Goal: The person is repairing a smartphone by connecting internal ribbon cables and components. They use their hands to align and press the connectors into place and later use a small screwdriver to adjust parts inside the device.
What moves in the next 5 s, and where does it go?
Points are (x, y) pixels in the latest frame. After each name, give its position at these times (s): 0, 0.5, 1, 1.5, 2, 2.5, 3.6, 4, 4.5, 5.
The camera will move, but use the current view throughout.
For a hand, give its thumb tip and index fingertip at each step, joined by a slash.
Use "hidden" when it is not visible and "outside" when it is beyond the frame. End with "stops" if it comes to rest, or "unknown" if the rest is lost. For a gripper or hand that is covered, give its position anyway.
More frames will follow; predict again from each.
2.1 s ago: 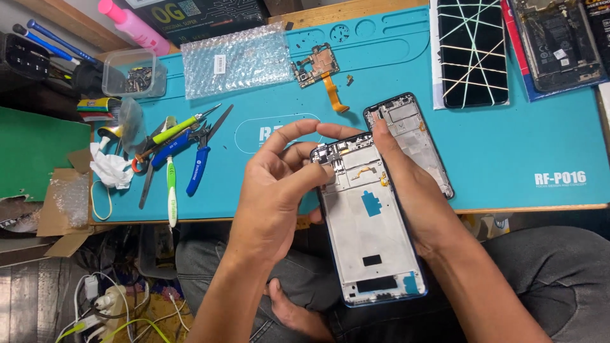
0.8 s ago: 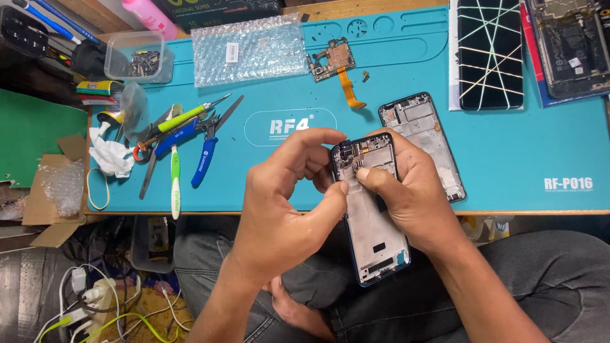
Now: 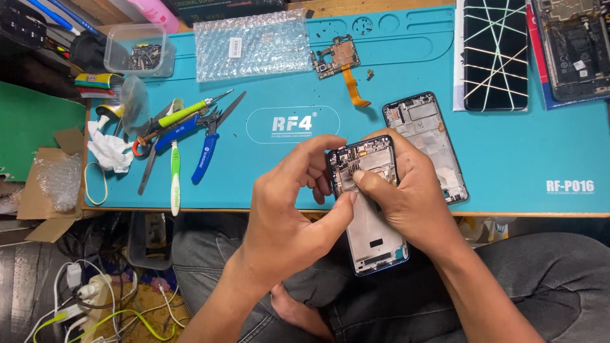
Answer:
blue-edged phone frame with exposed silver interior: (369, 206) (368, 210) (371, 210) (377, 208) (370, 201) (368, 197) (371, 198) (372, 194) (378, 190) (383, 191)
left hand: (349, 192)/(343, 146) (349, 195)/(345, 149) (343, 185)/(332, 139) (337, 176)/(329, 140) (340, 178)/(329, 135) (341, 183)/(314, 128) (342, 177)/(324, 142) (348, 175)/(340, 161) (361, 166)/(359, 155) (365, 164)/(365, 156)
right hand: (359, 170)/(360, 160) (361, 172)/(351, 158) (371, 162)/(341, 132) (383, 138)/(341, 122) (385, 139)/(335, 125) (391, 139)/(330, 134) (395, 136)/(338, 133) (402, 134)/(345, 125) (421, 137)/(361, 120) (418, 144)/(359, 123)

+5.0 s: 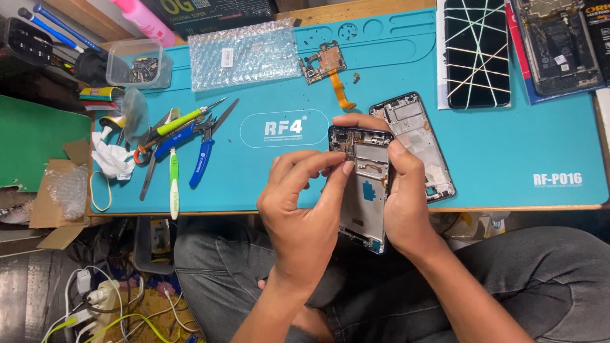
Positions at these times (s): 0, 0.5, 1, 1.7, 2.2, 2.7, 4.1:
blue-edged phone frame with exposed silver interior: (362, 189) (358, 193) (381, 195) (385, 191) (383, 190) (364, 196) (354, 184)
left hand: (346, 163)/(344, 156) (341, 164)/(338, 161) (328, 153)/(333, 146) (333, 153)/(343, 152) (332, 154)/(344, 154) (339, 160)/(344, 155) (327, 161)/(316, 143)
right hand: (392, 142)/(338, 125) (388, 139)/(334, 127) (384, 127)/(337, 129) (390, 127)/(337, 136) (397, 124)/(335, 138) (398, 123)/(339, 127) (383, 124)/(323, 125)

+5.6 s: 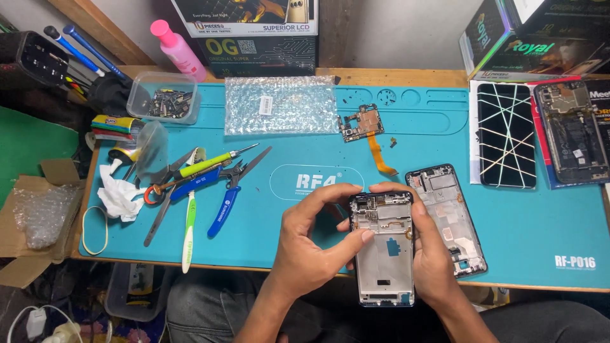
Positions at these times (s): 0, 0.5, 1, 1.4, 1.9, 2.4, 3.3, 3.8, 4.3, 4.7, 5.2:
blue-edged phone frame with exposed silver interior: (383, 248) (380, 249) (380, 247) (381, 249) (386, 251) (376, 256) (379, 250) (370, 250) (373, 253) (367, 256) (357, 258)
left hand: (368, 229)/(360, 193) (364, 230)/(359, 194) (361, 228)/(357, 193) (364, 228)/(356, 193) (365, 227)/(356, 192) (358, 238)/(341, 191) (342, 214)/(343, 185) (330, 201)/(337, 188) (333, 191)/(329, 205) (332, 194)/(327, 211) (334, 199)/(326, 223)
right hand: (414, 204)/(373, 193) (413, 207)/(374, 194) (409, 205)/(372, 191) (406, 200)/(370, 191) (405, 195)/(370, 193) (385, 192)/(353, 197) (388, 193)/(348, 210) (379, 193)/(342, 174) (375, 195)/(337, 190) (371, 198)/(334, 195) (365, 205)/(329, 201)

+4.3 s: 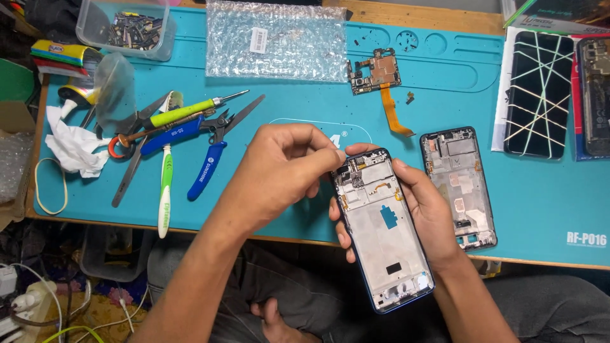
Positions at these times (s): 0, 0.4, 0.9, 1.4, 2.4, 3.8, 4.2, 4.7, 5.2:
blue-edged phone frame with exposed silver interior: (383, 229) (377, 232) (365, 234) (364, 233) (364, 236) (357, 237) (358, 239) (386, 233) (398, 233)
left hand: (340, 155)/(335, 171) (340, 158)/(333, 179) (342, 164)/(330, 192) (339, 160)/(323, 195) (321, 168)/(316, 193) (320, 191)/(332, 178) (319, 190)/(323, 190) (345, 167)/(348, 164) (347, 167)/(349, 159)
right hand: (390, 162)/(344, 155) (385, 165)/(339, 160) (379, 173)/(335, 166) (378, 175)/(340, 167) (380, 176)/(340, 169) (384, 191)/(342, 175) (380, 187)/(339, 175) (393, 165)/(352, 156) (396, 163)/(359, 154)

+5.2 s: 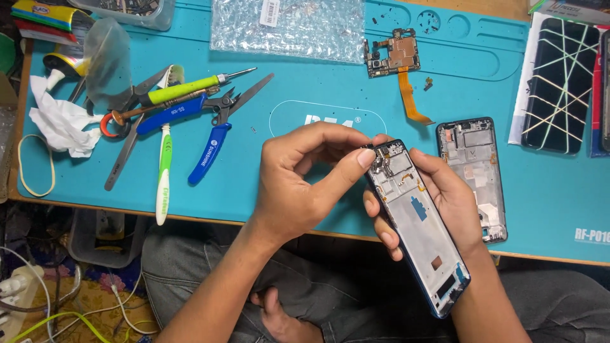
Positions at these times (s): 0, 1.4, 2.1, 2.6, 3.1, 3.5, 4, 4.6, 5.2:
blue-edged phone frame with exposed silver interior: (415, 226) (402, 218) (391, 213) (394, 213) (392, 211) (392, 213) (462, 222) (546, 219) (497, 197)
left hand: (367, 153)/(369, 145) (352, 147)/(362, 138) (347, 147)/(353, 149) (349, 150)/(356, 149) (351, 149)/(354, 150) (347, 149)/(352, 157) (328, 141)/(353, 146) (354, 143)/(362, 150) (351, 140)/(360, 146)
right hand: (412, 152)/(372, 141) (422, 147)/(360, 124) (420, 153)/(356, 136) (421, 151)/(359, 132) (425, 155)/(360, 136) (434, 162)/(357, 142) (514, 287)/(460, 133) (455, 233)/(609, 154) (519, 236)/(484, 130)

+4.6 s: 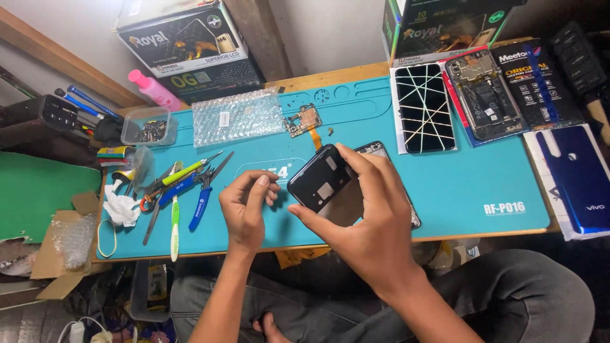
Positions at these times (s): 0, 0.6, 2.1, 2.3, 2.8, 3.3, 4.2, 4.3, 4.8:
blue-edged phone frame with exposed silver interior: (334, 188) (311, 183) (314, 210) (309, 211) stops
left hand: (263, 177)/(278, 181) (261, 175)/(276, 178) (265, 173)/(273, 179) (265, 177)/(270, 181) (265, 174)/(267, 184) (260, 181)/(265, 176) (265, 190)/(261, 180) (265, 190)/(262, 179) (263, 186)/(267, 183)
right hand: (293, 208)/(339, 147) (307, 198)/(307, 151) (315, 168)/(279, 179) (309, 169)/(277, 175) (308, 171)/(278, 186) (317, 169)/(285, 187) (308, 174)/(283, 183) stops

